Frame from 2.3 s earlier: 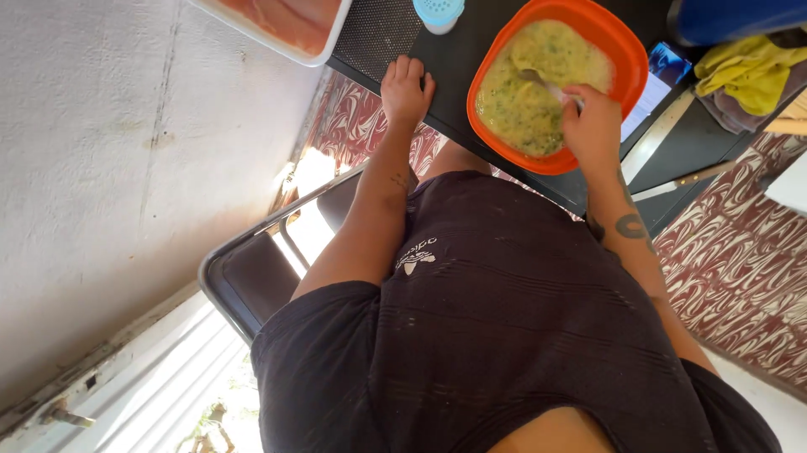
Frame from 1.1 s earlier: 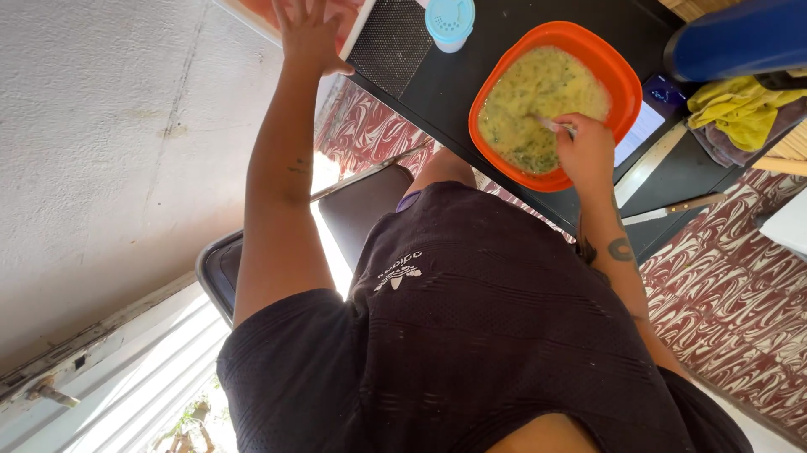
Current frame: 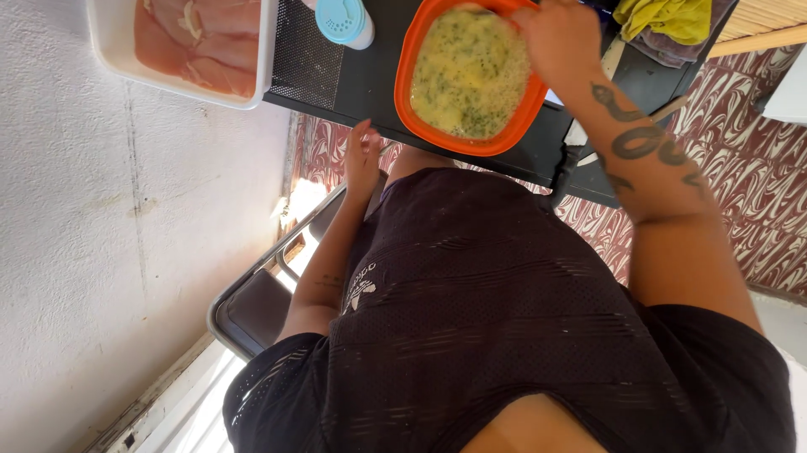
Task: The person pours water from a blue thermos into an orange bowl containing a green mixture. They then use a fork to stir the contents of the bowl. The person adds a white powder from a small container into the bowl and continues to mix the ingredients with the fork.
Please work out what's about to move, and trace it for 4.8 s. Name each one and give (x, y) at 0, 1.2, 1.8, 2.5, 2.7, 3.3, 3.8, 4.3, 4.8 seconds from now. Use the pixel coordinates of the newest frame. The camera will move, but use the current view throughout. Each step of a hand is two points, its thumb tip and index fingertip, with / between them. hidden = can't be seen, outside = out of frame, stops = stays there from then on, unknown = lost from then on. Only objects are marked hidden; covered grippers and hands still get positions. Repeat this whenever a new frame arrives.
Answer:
metal fork: (507, 20) (492, 83) (477, 87) (513, 15) (514, 34) (518, 90) (501, 81) (493, 86) (492, 79)
left hand: (375, 137)/(369, 122) (388, 85)/(379, 98) (389, 85)/(381, 97) (389, 84)/(381, 96) (388, 84)/(381, 96) (390, 85)/(380, 98) (395, 85)/(382, 97) (396, 87)/(380, 96) (389, 91)/(376, 98)
right hand: (547, 35)/(523, 24) (510, 96)/(496, 86) (500, 95)/(486, 90) (553, 41)/(528, 31) (572, 59)/(544, 66) (531, 99)/(517, 85) (512, 96)/(503, 86) (503, 93)/(502, 93) (494, 97)/(490, 91)

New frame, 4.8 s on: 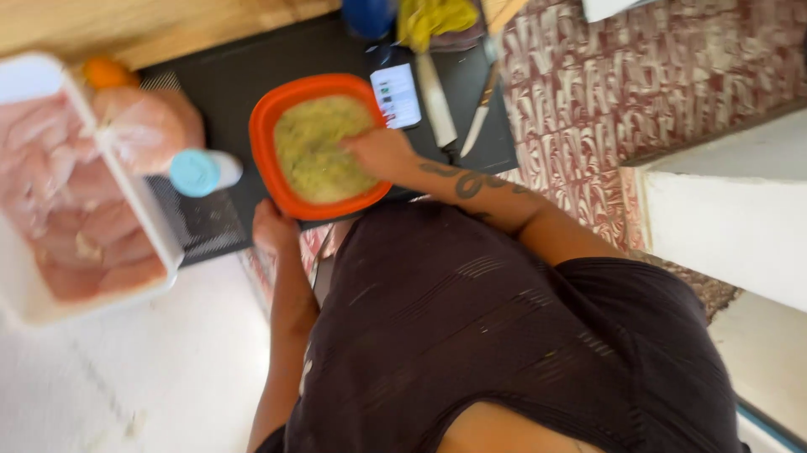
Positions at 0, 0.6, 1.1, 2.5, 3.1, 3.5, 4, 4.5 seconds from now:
metal fork: (343, 146) (340, 153) (370, 141) (355, 171) (339, 175) (337, 182) (376, 144) (397, 150)
right hand: (353, 157)/(349, 155) (358, 147)/(345, 147) (394, 125)/(371, 131) (367, 172)/(359, 166) (354, 174)/(345, 174) (351, 176)/(344, 175) (417, 158)/(412, 150) (420, 162)/(426, 164)

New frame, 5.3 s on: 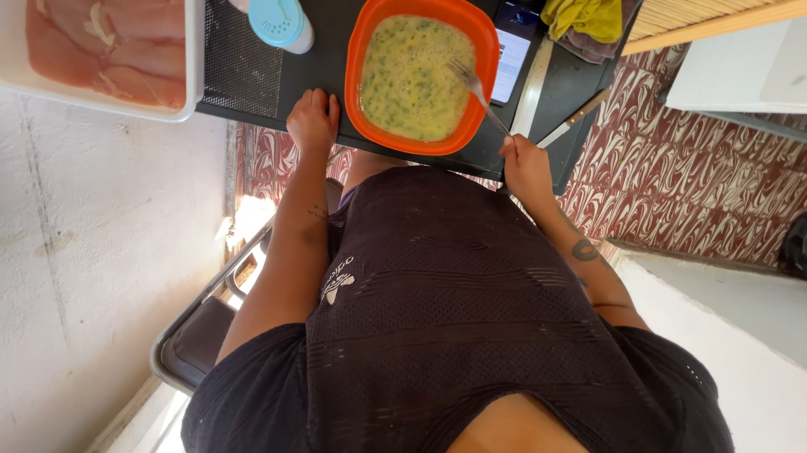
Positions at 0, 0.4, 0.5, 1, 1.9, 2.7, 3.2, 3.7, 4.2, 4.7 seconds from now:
metal fork: (484, 102) (597, 60) (589, 50) (578, 75) (482, 75) (427, 52) (408, 59) (416, 49) (475, 22) outside
right hand: (509, 137)/(505, 156) (580, 87)/(571, 95) (575, 71)/(574, 86) (592, 112)/(592, 107) (532, 61)/(526, 55) (457, 26)/(453, 19) (448, 28)/(442, 27) (443, 30)/(443, 13) outside outside

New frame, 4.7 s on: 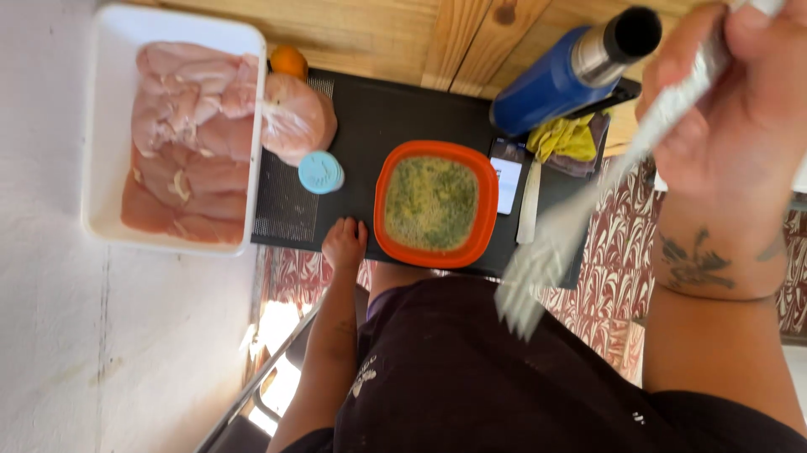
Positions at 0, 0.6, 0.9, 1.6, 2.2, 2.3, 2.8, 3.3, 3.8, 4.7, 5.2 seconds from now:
metal fork: (624, 157) (606, 168) (612, 217) (663, 222) (574, 190) (564, 184) stops
salt shaker with light blue lid: (322, 172) (322, 172) (322, 172) (322, 172) (322, 172) (322, 172) (323, 173) (434, 223) (459, 224) (438, 227) (459, 193)
left hand: (359, 220)/(352, 232) (359, 221)/(353, 232) (358, 221)/(352, 232) (356, 219)/(351, 230) (334, 215)/(333, 221) (324, 208)/(310, 211) (347, 175)/(296, 158) (451, 247)/(388, 184) (337, 230)/(331, 208) (330, 216)/(353, 234) (323, 215)/(354, 230)
right hand: (741, 20)/(710, 24) (704, 134)/(682, 117) (691, 210)/(675, 193) (732, 232)/(720, 223) (563, 214)/(569, 211) (557, 213)/(568, 210) (557, 201)/(567, 194) (432, 251)/(450, 210) (478, 253)/(445, 202) (458, 247)/(419, 197) (472, 220)/(450, 162)

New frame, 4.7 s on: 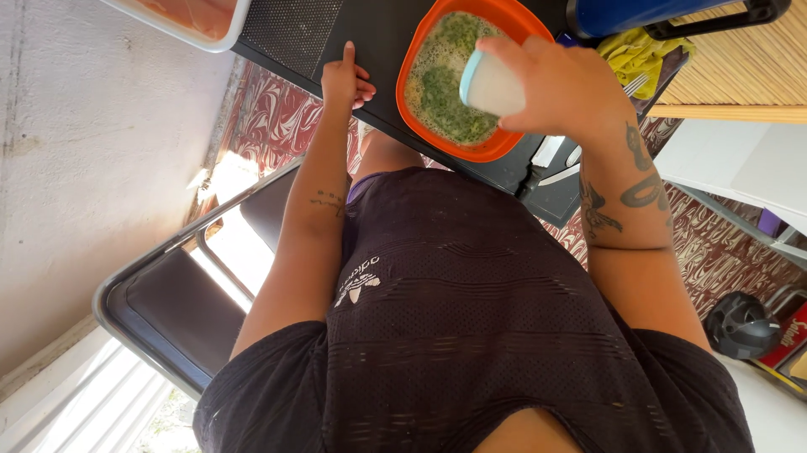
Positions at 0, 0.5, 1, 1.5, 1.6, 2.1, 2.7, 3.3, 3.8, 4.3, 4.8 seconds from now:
salt shaker with light blue lid: (496, 84) (544, 46) (496, 84) (539, 52) (551, 54) (497, 83) (577, 110) (540, 97) (519, 93) (492, 69) (502, 85)
right hand: (506, 119)/(487, 37) (540, 90)/outside (500, 128)/(486, 41) (531, 100)/(546, 9) (539, 105)/(559, 14) (493, 124)/(500, 37) (523, 145)/(618, 100) (546, 138)/(527, 61) (526, 134)/(506, 59) (497, 109)/(488, 29) (500, 127)/(491, 56)

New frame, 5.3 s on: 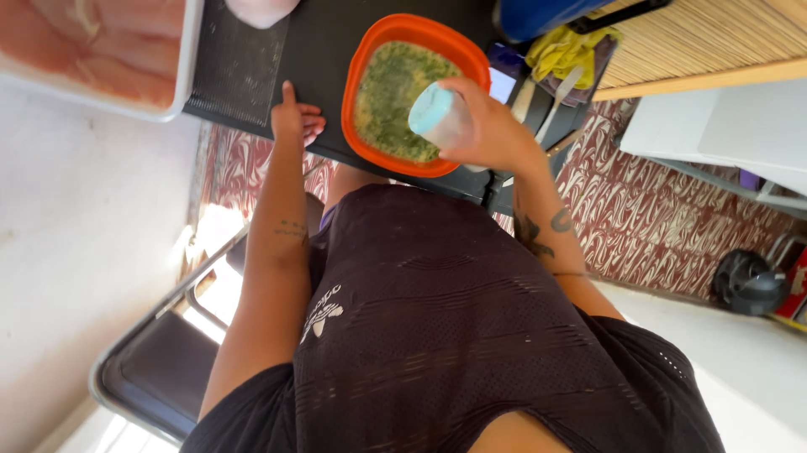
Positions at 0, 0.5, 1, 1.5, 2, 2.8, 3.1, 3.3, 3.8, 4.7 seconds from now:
metal fork: (555, 107) (555, 107) (555, 107) (555, 107) (562, 100) (422, 109) (457, 92) (423, 124) (419, 110) (432, 79)
salt shaker with light blue lid: (440, 117) (664, 39) (643, 22) (631, 31) stops
right hand: (445, 154)/(445, 84) (614, 46)/(684, 38) (600, 29)/(665, 27) (542, 118)/(565, 115) (560, 127)/(553, 124) (445, 112)/(427, 107) (472, 103)/(459, 95) (439, 121)/(423, 118) (439, 113)/(421, 107) (445, 93)/(431, 88)

